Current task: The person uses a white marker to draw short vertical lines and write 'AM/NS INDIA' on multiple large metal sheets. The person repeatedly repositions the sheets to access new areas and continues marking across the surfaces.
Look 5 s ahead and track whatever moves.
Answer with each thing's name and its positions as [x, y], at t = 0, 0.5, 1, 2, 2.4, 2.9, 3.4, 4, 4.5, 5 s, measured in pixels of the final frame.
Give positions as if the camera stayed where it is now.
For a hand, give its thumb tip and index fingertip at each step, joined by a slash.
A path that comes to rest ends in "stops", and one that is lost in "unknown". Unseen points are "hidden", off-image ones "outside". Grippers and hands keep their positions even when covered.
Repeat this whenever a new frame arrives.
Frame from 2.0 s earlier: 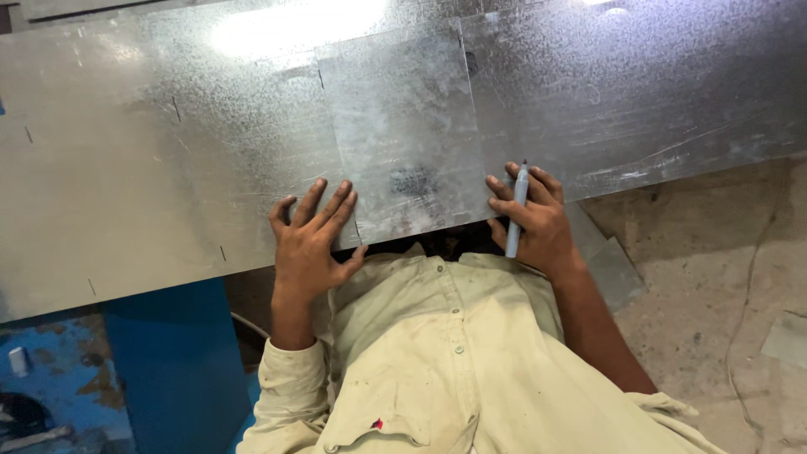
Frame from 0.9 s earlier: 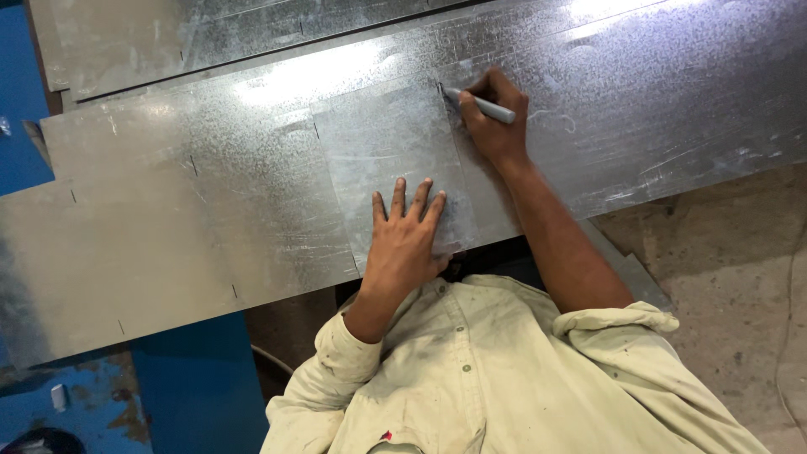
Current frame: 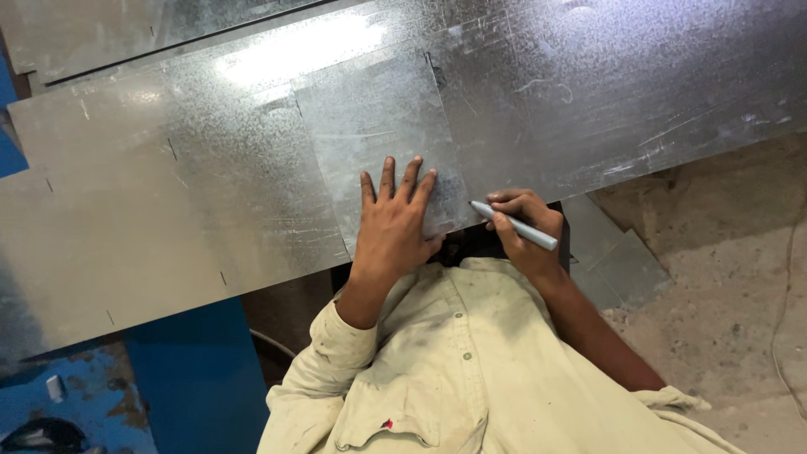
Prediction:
grey-white marker pen: [516, 226] [516, 226] [594, 154] [558, 194] [517, 210] [486, 216] [482, 223] [478, 215] [481, 209] [489, 208]
small rectangular metal template: [382, 149] [379, 146] [369, 144] [369, 144] [369, 144] [306, 185] [421, 157] [430, 139] [434, 125] [440, 120]
long galvanized metal strip: [403, 154] [403, 154] [301, 172] [224, 219] [333, 166] [301, 177] stops
left hand: [436, 241]/[429, 170] [434, 239]/[429, 167] [338, 288]/[331, 280] [155, 318]/[150, 306] [134, 308]/[144, 319] [295, 192]/[239, 191] [360, 269]/[326, 214] [361, 262]/[340, 209] stops
right hand: [498, 211]/[498, 209] [498, 209]/[499, 209] [525, 147]/[538, 125] [545, 183]/[555, 181] [508, 208]/[508, 200] [466, 225]/[462, 202] [459, 249]/[458, 212] [447, 234]/[459, 201] [447, 229]/[460, 194] [454, 229]/[466, 194]

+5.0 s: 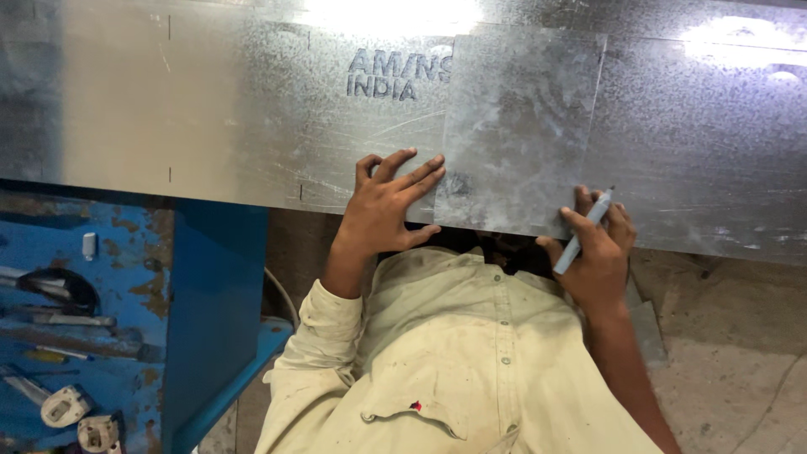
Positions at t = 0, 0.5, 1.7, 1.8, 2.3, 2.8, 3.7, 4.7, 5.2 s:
grey-white marker pen: [583, 232] [585, 238] [581, 238] [582, 239] [692, 244] [629, 98] [626, 211] [731, 249] [708, 253]
small rectangular metal template: [518, 131] [525, 129] [518, 128] [517, 129] [512, 134] [489, 139] [496, 129] stops
long galvanized metal strip: [410, 126] [410, 126] [410, 126] [410, 126] [410, 126] [410, 126] [410, 126] [487, 124] [365, 138]
left hand: [436, 230]/[442, 170] [438, 230]/[445, 176] [433, 229]/[440, 176] [432, 231]/[440, 175] [480, 239]/[482, 159] [523, 240]/[555, 171] [523, 239]/[561, 171] [479, 255]/[472, 238] [352, 212]/[359, 203]
right hand: [537, 239]/[565, 210] [540, 239]/[569, 218] [543, 239]/[563, 217] [544, 242]/[565, 219] [667, 227]/[659, 206] [616, 78]/[619, 77] [617, 186]/[617, 187] [704, 239]/[722, 219] unknown

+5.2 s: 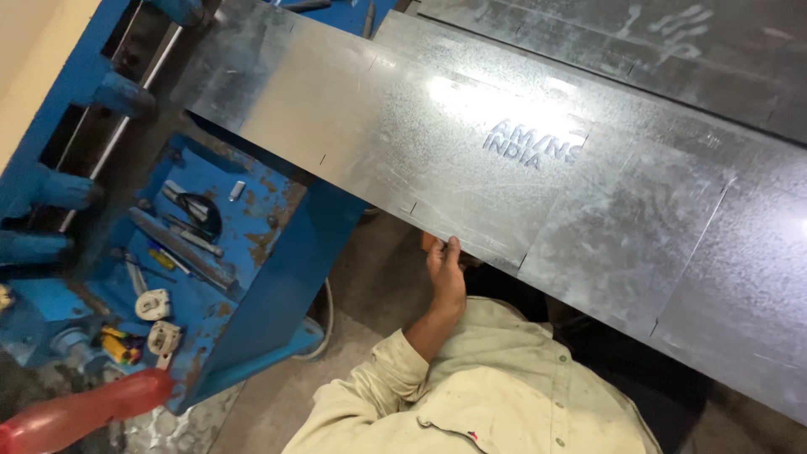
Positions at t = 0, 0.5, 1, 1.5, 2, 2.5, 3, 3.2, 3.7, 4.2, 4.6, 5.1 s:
grey-white marker pen: outside [783, 413] [760, 410] [720, 358] [686, 370] [693, 354] [695, 352] [698, 352] [696, 352] [699, 348] [706, 359] [698, 365]
small rectangular metal template: [627, 233] [627, 233] [627, 233] [555, 190] [656, 267] [656, 242] [658, 241] [664, 236] stops
long galvanized metal strip: [485, 183] [468, 158] [600, 215] [581, 192] stops
left hand: [454, 235]/[461, 231] [422, 209]/[427, 203] [385, 195]/[384, 196] [546, 191]/[514, 156] [569, 283]/[573, 221] [548, 296]/[581, 243] unknown

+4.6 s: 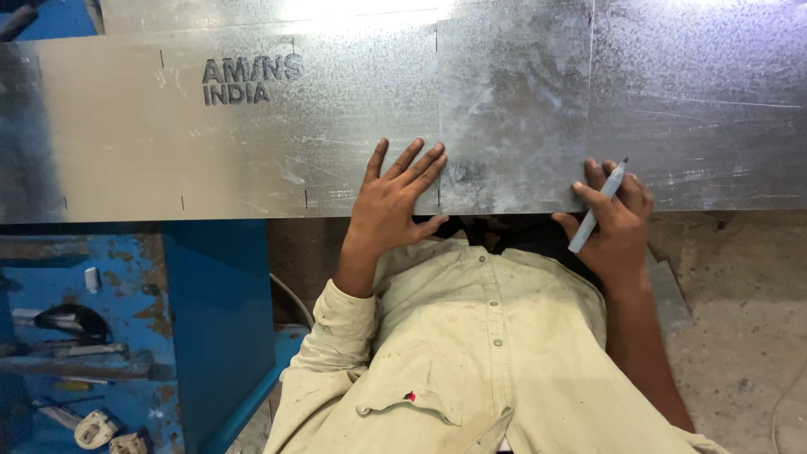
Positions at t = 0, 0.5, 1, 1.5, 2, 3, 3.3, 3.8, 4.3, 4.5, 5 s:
grey-white marker pen: [598, 207] [594, 217] [597, 213] [604, 219] [601, 228] [704, 211] [661, 65] [642, 52] [638, 49] [639, 44] [640, 42]
small rectangular metal template: [513, 108] [517, 109] [519, 107] [504, 114] [510, 113] [518, 115] [498, 118] [503, 120] [505, 116] stops
left hand: [444, 217]/[444, 157] [442, 217]/[445, 160] [445, 215]/[447, 157] [438, 215]/[441, 160] [437, 219]/[440, 161] [468, 224]/[457, 148] [520, 238]/[541, 156] [514, 217]/[543, 160] [541, 229]/[542, 157] [543, 224]/[542, 157] [541, 221]/[541, 155]
right hand: [551, 214]/[577, 187] [553, 217]/[573, 196] [554, 218]/[575, 192] [573, 217]/[582, 200] [571, 218]/[580, 210] [685, 198]/[680, 170] [646, 43]/[638, 37] [621, 26]/[622, 44] [619, 25]/[619, 44] [621, 21]/[622, 42] [622, 17]/[621, 36]

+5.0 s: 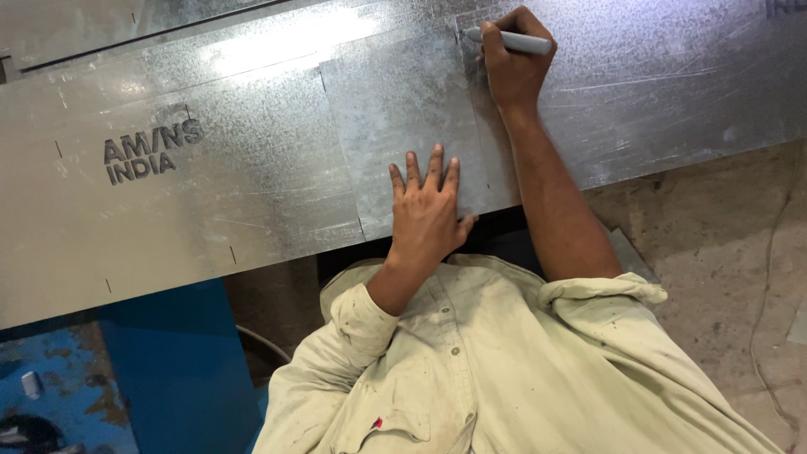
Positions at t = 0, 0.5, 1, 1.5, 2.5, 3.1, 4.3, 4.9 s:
grey-white marker pen: [509, 40] [501, 38] [510, 76] [542, 213] [604, 173] [642, 148] [490, 218] [511, 218]
small rectangular metal template: [405, 129] [405, 128] [405, 128] [406, 125] [364, 144] [364, 144] [326, 172] [422, 167]
long galvanized metal strip: [403, 141] [403, 141] [403, 141] [403, 141] [276, 170] [300, 175] [331, 161] [331, 161]
right hand: [487, 22]/[492, 39] [482, 20]/[487, 34] [493, 58]/[496, 68] [525, 193]/[527, 194] [569, 167]/[578, 154] [626, 142]/[627, 140] [460, 241]/[462, 200] [481, 248]/[484, 203]

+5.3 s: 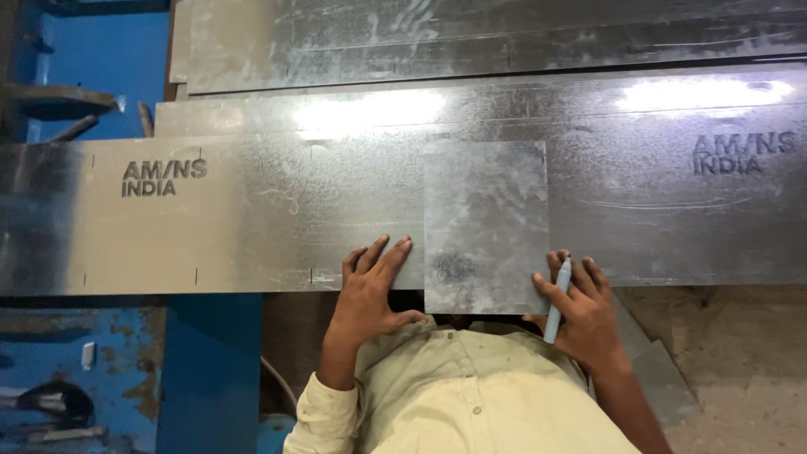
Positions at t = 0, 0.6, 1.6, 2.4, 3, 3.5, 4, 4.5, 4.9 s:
grey-white marker pen: [557, 299] [555, 284] [553, 276] [555, 269] [565, 275] [576, 282] [572, 290] [567, 288] [579, 281]
small rectangular metal template: [487, 227] [479, 206] [475, 197] [473, 194] [477, 200] [480, 193] [481, 193] [473, 195] [474, 198]
left hand: [429, 319]/[406, 243] [433, 298]/[426, 239] [429, 290]/[424, 234] [430, 286]/[423, 233] [427, 293]/[425, 235] [426, 287]/[429, 234] [425, 284]/[426, 233] [418, 286]/[420, 234] [427, 293]/[420, 227]
right hand: [524, 317]/[537, 275] [524, 296]/[535, 263] [521, 291]/[533, 255] [525, 288]/[534, 252] [537, 294]/[542, 257] [543, 296]/[547, 264] [544, 287]/[548, 276] [541, 281]/[542, 273] [545, 284]/[556, 260]

